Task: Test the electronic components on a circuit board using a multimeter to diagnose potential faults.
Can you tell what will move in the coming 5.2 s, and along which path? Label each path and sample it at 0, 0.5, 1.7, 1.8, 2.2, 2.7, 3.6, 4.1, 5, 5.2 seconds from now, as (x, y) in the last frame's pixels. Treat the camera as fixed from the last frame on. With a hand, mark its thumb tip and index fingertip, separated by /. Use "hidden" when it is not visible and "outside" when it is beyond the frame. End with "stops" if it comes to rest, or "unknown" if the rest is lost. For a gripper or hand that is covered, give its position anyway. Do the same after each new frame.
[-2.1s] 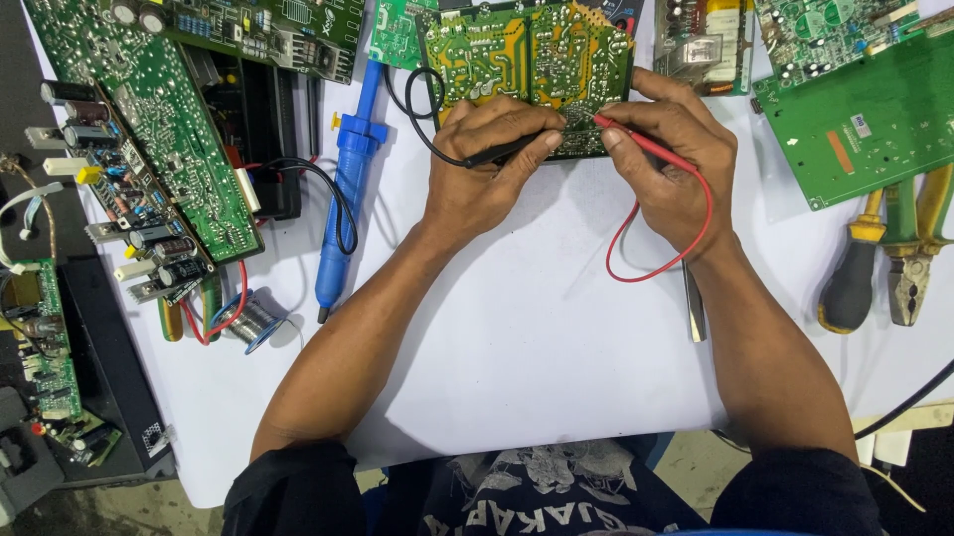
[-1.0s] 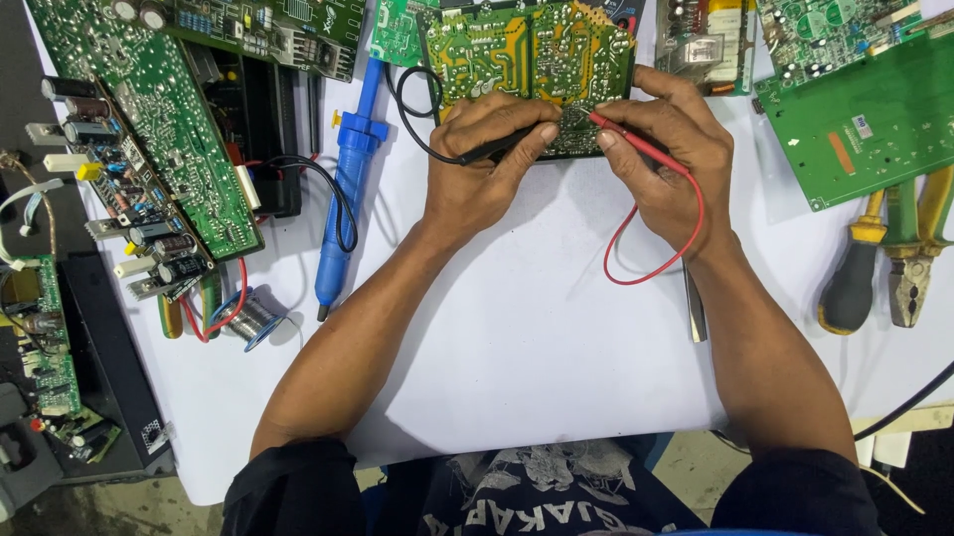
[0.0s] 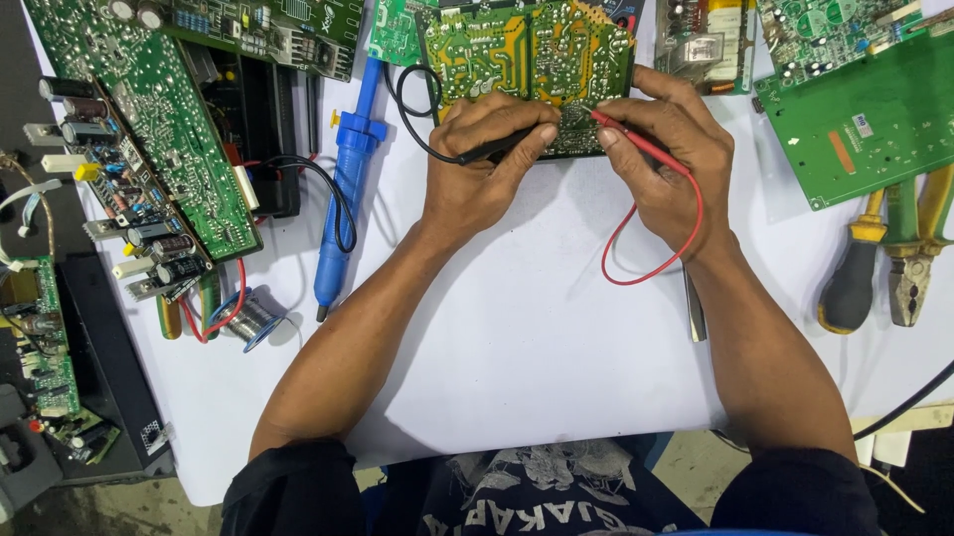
red multimeter probe: (638, 140) (635, 139) (627, 152) (622, 161) (621, 162) (621, 162) (622, 168) stops
left hand: (553, 131)/(556, 120) (553, 130)/(555, 119) (556, 134)/(559, 129) (554, 139)/(555, 138) (550, 143)/(549, 143) (551, 140)/(553, 136) (556, 151)/(557, 142) stops
right hand: (605, 130)/(606, 106) (602, 130)/(605, 104) (593, 142)/(593, 123) (584, 154)/(585, 135) (582, 156)/(582, 132) (583, 155)/(583, 131) (589, 162)/(589, 141) stops

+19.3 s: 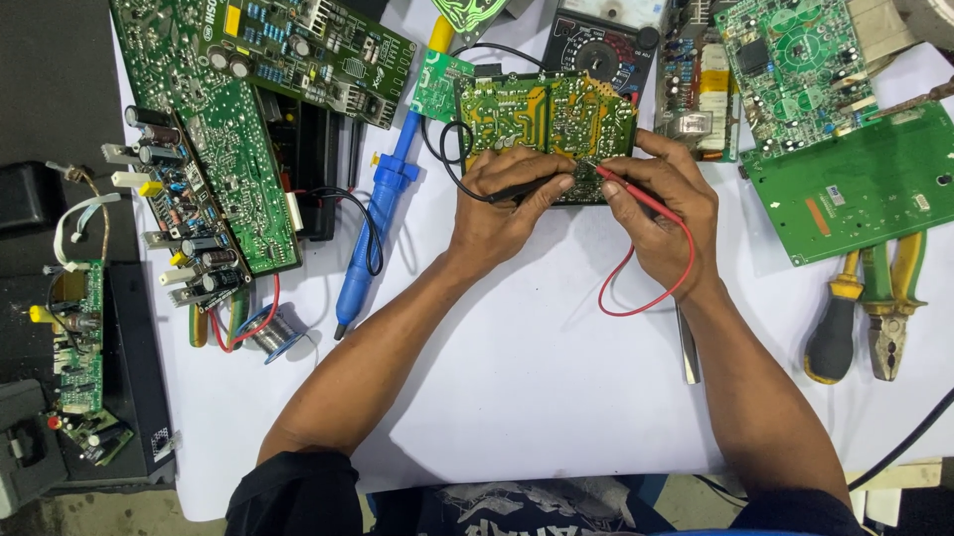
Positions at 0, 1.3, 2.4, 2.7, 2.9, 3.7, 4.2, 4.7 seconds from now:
red multimeter probe: (635, 192) (633, 200) (640, 198) (644, 196) (643, 202) (644, 205) (645, 208) (640, 212)
left hand: (573, 178)/(576, 162) (579, 183)/(583, 169) (577, 183)/(580, 161) (579, 185)/(583, 166) (584, 190)/(588, 171) (579, 198)/(582, 185) (573, 201)/(575, 194) (576, 205)/(579, 193)
right hand: (610, 181)/(611, 162) (608, 189)/(608, 173) (615, 186)/(612, 168) (615, 187)/(617, 168) (616, 191)/(616, 177) (613, 198)/(612, 185) (614, 203)/(608, 191) (609, 207)/(605, 193)

